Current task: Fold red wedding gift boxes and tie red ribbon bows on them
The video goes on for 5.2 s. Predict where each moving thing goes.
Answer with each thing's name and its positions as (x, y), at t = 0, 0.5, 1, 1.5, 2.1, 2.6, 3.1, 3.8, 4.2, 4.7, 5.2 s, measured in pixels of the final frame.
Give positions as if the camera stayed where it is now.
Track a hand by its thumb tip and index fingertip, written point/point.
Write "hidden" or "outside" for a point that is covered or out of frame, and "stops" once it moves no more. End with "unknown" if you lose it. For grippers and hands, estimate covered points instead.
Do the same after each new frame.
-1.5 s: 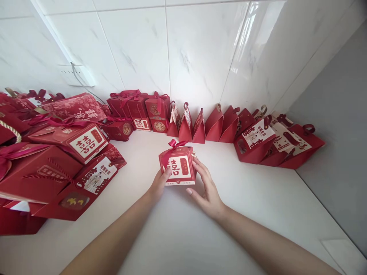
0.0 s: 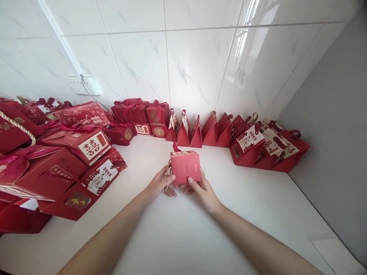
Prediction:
red gift box with gold rope handles: (185, 167) (185, 167) (184, 167) (185, 167) (180, 164) (179, 172) (179, 170) (180, 168) (178, 168) stops
left hand: (176, 174)/(175, 164) (176, 172)/(177, 166) (177, 172)/(177, 168) (177, 173)/(177, 168) (163, 163)/(177, 165) (165, 175)/(175, 160) (163, 169)/(175, 159) (164, 170)/(179, 165) (160, 163)/(175, 161) (161, 161)/(180, 165) (159, 160)/(179, 163)
right hand: (189, 177)/(187, 172) (189, 178)/(189, 169) (188, 180)/(191, 164) (188, 180)/(191, 164) (194, 180)/(192, 164) (184, 191)/(186, 167) (187, 187)/(188, 166) (191, 185)/(197, 164) (191, 185)/(193, 165) (188, 188)/(192, 165) (189, 186)/(195, 162)

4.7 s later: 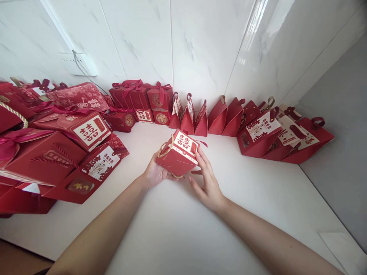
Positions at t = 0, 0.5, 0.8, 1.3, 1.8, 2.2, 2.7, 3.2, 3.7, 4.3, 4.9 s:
red gift box with gold rope handles: (178, 154) (179, 154) (180, 154) (179, 154) (180, 159) (180, 160) (180, 159) (184, 156) (179, 160) (178, 165) (172, 164)
left hand: (162, 148)/(183, 154) (161, 147)/(182, 152) (161, 148)/(183, 153) (163, 147)/(183, 152) (164, 160)/(173, 149) (164, 160)/(173, 148) (165, 158)/(174, 148) (169, 155)/(173, 146) (165, 153)/(165, 147) (166, 152)/(168, 154) (150, 151)/(149, 152)
right hand: (192, 177)/(197, 153) (193, 175)/(201, 151) (192, 175)/(201, 151) (193, 174)/(200, 151) (196, 180)/(198, 152) (190, 180)/(198, 152) (190, 177)/(198, 152) (189, 176)/(201, 150) (197, 168)/(200, 160) (194, 166)/(194, 160) (205, 157)/(208, 158)

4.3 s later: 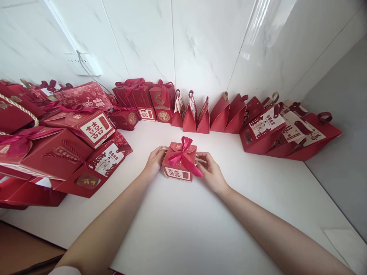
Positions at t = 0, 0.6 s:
left hand: (168, 148)/(170, 151) (153, 148)/(151, 149)
right hand: (196, 162)/(196, 157) (207, 153)/(210, 154)

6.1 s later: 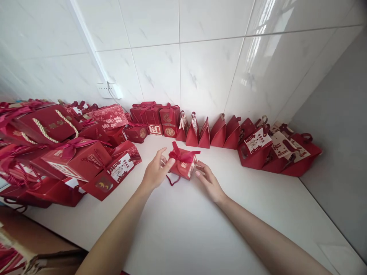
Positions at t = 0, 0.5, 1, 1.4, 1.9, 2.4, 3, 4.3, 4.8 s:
red gift box with red rope handles: (183, 163) (184, 163) (183, 173) (179, 175) (182, 179) (180, 185) (188, 191) (192, 193) (192, 194)
left hand: (172, 158)/(167, 149) (164, 155)/(168, 162) (155, 149)/(170, 156) (168, 161)/(171, 162) (174, 169)/(178, 177) (175, 167)/(173, 181) (190, 192)/(186, 192) (179, 211)/(169, 226) (166, 187)/(165, 180)
right hand: (197, 171)/(195, 164) (204, 169)/(204, 176) (204, 168)/(200, 173) (197, 183)/(198, 172) (194, 188)/(190, 180) (192, 182)/(194, 186) (194, 175)/(202, 184) (195, 178)/(197, 188) (198, 175)/(198, 187)

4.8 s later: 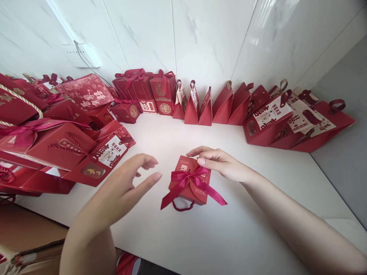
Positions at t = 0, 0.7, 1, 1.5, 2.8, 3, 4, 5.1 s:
left hand: (158, 176)/(157, 166) (180, 172)/(174, 177) (185, 163)/(181, 174) (182, 153)/(188, 164) (184, 160)/(183, 172) (191, 176)/(178, 178) (185, 175)/(174, 177) (189, 178)/(188, 179)
right hand: (197, 159)/(197, 172) (201, 153)/(207, 158) (205, 197)/(224, 202) (205, 195)/(211, 201) (199, 176)/(203, 179) (197, 170)/(203, 178) (199, 166)/(209, 174) (197, 174)/(208, 179)

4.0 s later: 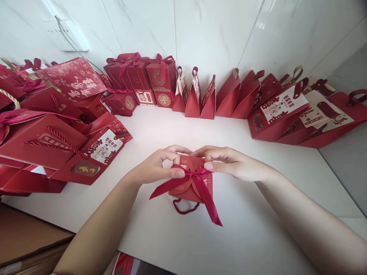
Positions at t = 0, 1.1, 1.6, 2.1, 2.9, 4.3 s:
left hand: (188, 175)/(175, 177) (192, 178)/(191, 180) (192, 180)/(192, 181) (193, 176)/(192, 176) (192, 175)/(192, 175) (172, 185)/(185, 152)
right hand: (205, 166)/(215, 174) (202, 174)/(214, 179) (203, 174)/(217, 178) (206, 173)/(212, 178) (201, 159)/(212, 171) (218, 162)/(199, 150)

